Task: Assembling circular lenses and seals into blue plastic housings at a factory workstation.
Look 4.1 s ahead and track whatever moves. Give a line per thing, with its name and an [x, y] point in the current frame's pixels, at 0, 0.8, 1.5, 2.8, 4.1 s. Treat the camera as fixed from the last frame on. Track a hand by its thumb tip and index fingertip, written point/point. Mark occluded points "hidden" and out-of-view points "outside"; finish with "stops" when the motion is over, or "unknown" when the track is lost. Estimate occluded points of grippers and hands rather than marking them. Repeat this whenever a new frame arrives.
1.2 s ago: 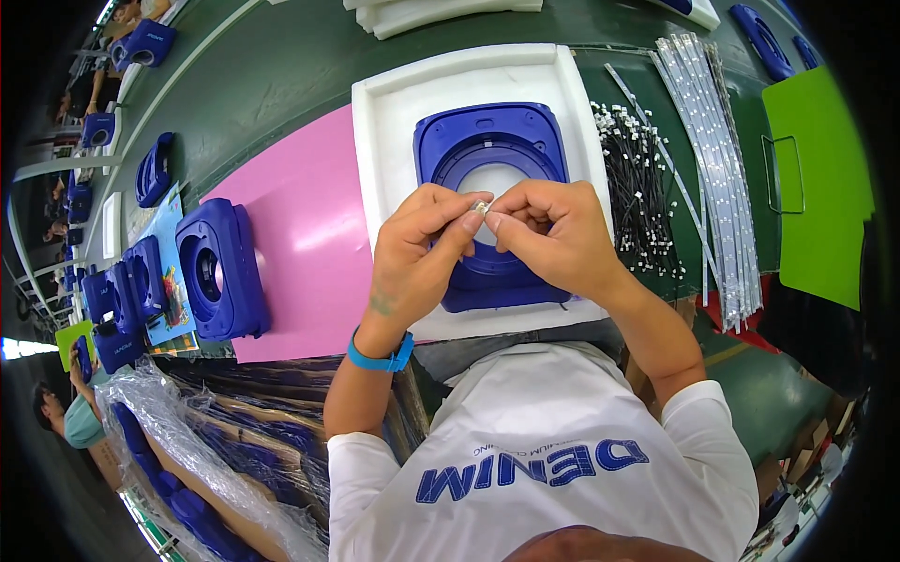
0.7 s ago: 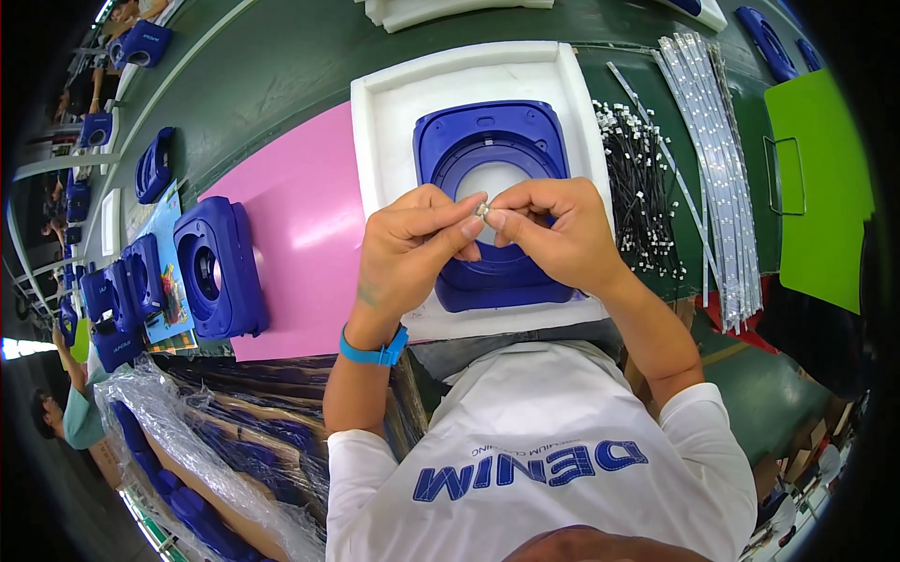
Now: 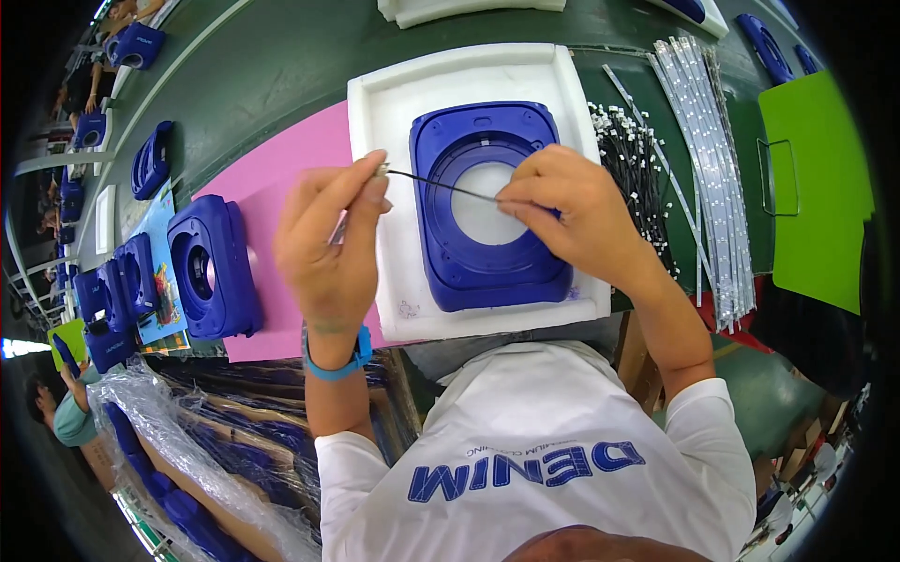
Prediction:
white LED strip: [342, 225] [343, 327] hidden [466, 258] [479, 264]
black wire with white connector: [447, 187] [488, 178] [483, 79] [525, 79] [525, 79]
left hand: [389, 191]/[396, 162] [461, 239]/[461, 222] [464, 175]/[472, 159] [454, 148]/[460, 143] [458, 141]/[470, 115]
right hand: [512, 210]/[508, 199] [504, 140]/[496, 129] [520, 4]/[487, 26] [540, 362]/[520, 359] [554, 199]/[552, 149]

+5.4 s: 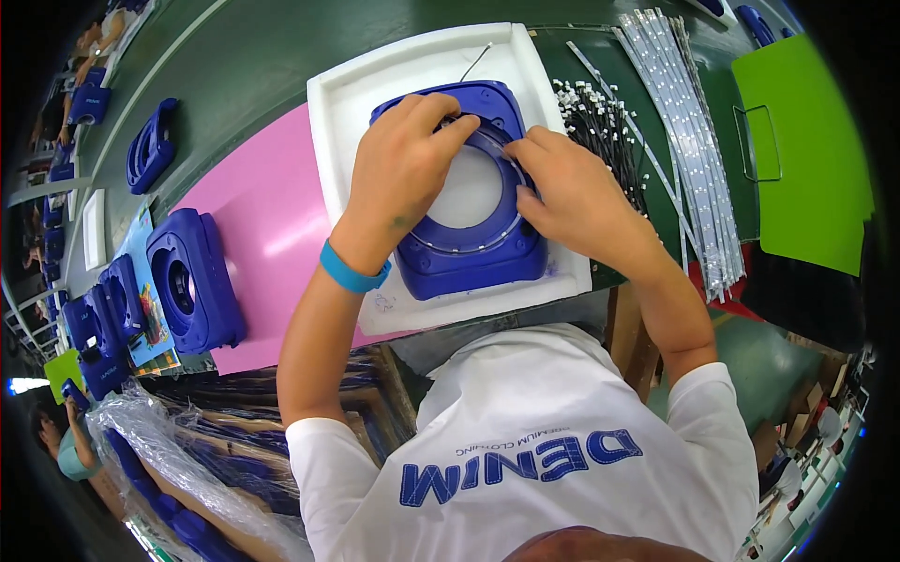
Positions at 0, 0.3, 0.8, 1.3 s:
left hand: [451, 145]/[471, 127] [463, 143]/[479, 130] [450, 149]/[464, 138] [437, 235]/[415, 233]
right hand: [526, 189]/[511, 156] [532, 191]/[523, 167] [537, 207]/[534, 197] [437, 120]/[444, 81]

